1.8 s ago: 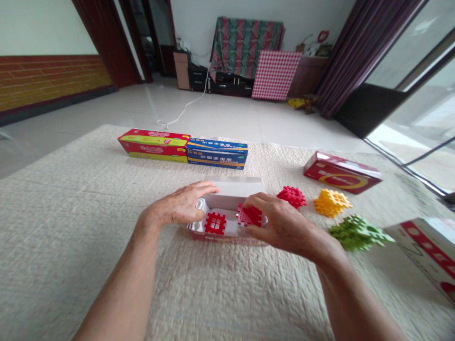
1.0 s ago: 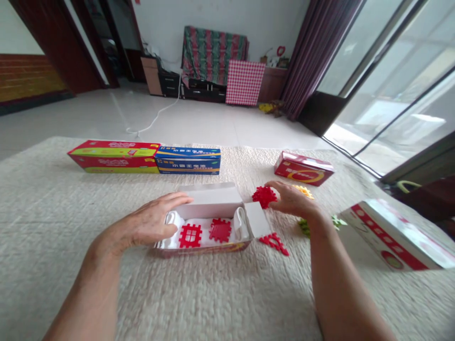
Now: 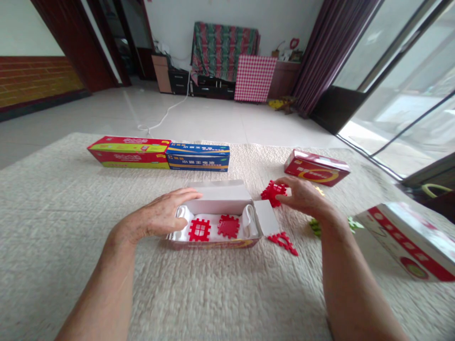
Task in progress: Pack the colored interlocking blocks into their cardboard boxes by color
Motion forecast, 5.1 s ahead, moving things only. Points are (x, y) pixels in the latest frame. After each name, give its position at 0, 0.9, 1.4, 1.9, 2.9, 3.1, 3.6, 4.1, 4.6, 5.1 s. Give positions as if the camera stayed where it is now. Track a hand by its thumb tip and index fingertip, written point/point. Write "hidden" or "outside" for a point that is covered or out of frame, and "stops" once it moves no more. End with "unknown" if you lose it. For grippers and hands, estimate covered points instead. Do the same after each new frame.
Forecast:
red square window block: (276, 190) (197, 226) stops
red solid square block: hidden (267, 195) (267, 195) (267, 195) (274, 193) (274, 194) (239, 212) (231, 222) stops
right hand: (278, 193)/(274, 186) (204, 230)/(193, 215) (211, 220)/(210, 233) (207, 222)/(204, 237) (281, 199)/(272, 188) (281, 199)/(272, 193) (244, 224)/(234, 208) (233, 231)/(225, 221) (252, 212)/(242, 202) (278, 201)/(269, 189)

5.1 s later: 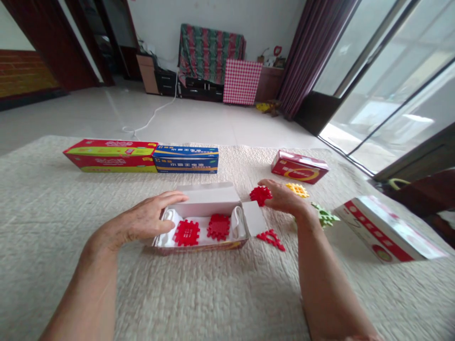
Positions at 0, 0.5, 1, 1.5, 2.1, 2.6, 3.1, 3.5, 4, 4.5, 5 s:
red square frame block: (261, 193) (261, 193) (216, 223) (221, 223) (216, 226) (210, 230) (212, 230) (220, 227) stops
red square frame block: hidden hidden (257, 195) (257, 195) (257, 195) (257, 195) (257, 195) (257, 195) (259, 194) (208, 222) (180, 233)
right hand: (266, 200)/(256, 189) (267, 197)/(261, 187) (218, 233)/(211, 220) (224, 230)/(221, 219) (239, 206)/(233, 207) (211, 230)/(205, 239) (213, 226)/(207, 235) (269, 196)/(262, 184) (264, 198)/(257, 191) (211, 231)/(203, 217) (187, 236)/(184, 232)

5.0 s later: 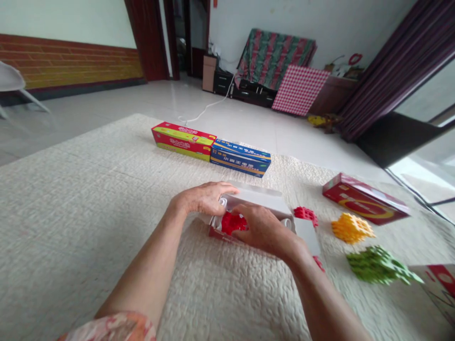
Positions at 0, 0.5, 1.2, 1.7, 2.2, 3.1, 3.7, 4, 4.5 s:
red square window block: (306, 214) (306, 214) (306, 214) (308, 215) (307, 210) (265, 231) stops
red solid square block: hidden hidden hidden hidden hidden (310, 216) (310, 216) (309, 215) (320, 211)
right hand: (237, 227)/(233, 222) (232, 226)/(229, 218) (324, 223)/(310, 205) (311, 223)/(303, 213) (309, 222)/(300, 202) (271, 237)/(268, 231) (321, 224)/(308, 207) (310, 224)/(300, 211) (317, 218)/(310, 206)

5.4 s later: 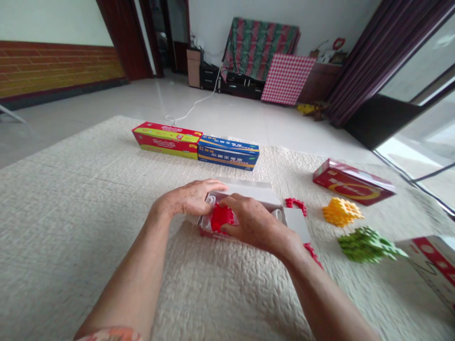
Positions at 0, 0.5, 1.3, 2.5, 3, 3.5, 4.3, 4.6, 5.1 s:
right hand: (227, 221)/(221, 209) (244, 219)/(236, 214) (227, 218)/(219, 214) (224, 222)/(217, 208) (229, 218)/(219, 206) (241, 215)/(239, 223) (236, 219)/(231, 216) (232, 217)/(228, 213) (233, 214)/(227, 210)

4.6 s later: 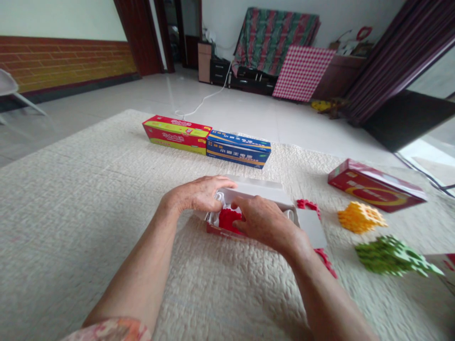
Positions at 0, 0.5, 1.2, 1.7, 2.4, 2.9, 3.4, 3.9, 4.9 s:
red square frame block: (309, 207) (309, 207) (309, 207) (309, 207) (309, 207) (309, 207) (309, 207) (309, 207) (265, 223)
right hand: (241, 216)/(237, 211) (241, 213)/(235, 208) (248, 218)/(247, 219) (247, 213)/(236, 209) (249, 212)/(248, 220) (245, 214)/(246, 223) (244, 214)/(245, 229) (336, 215)/(321, 197) (268, 236)/(258, 213)

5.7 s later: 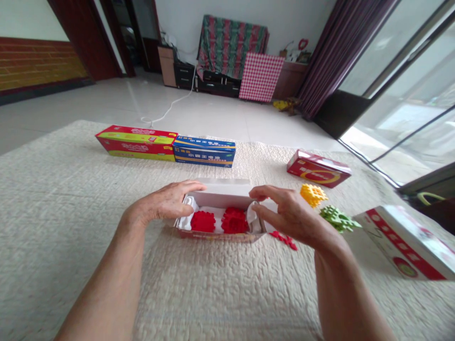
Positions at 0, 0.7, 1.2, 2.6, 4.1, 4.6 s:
red square frame block: (273, 196) (274, 195) (213, 215) (204, 217) (204, 217) hidden
red triangular block: (284, 240) (284, 240) (284, 240) (284, 240) (301, 217) (205, 215)
left hand: (187, 207)/(206, 189) (187, 207)/(206, 190) (187, 208)/(207, 191) (190, 207)/(201, 191) (164, 181)/(166, 178) (160, 180)/(163, 178)
right hand: (258, 204)/(251, 198) (275, 200)/(271, 193) (213, 225)/(202, 206) (262, 242)/(264, 224) (297, 227)/(304, 209) (211, 220)/(201, 207)

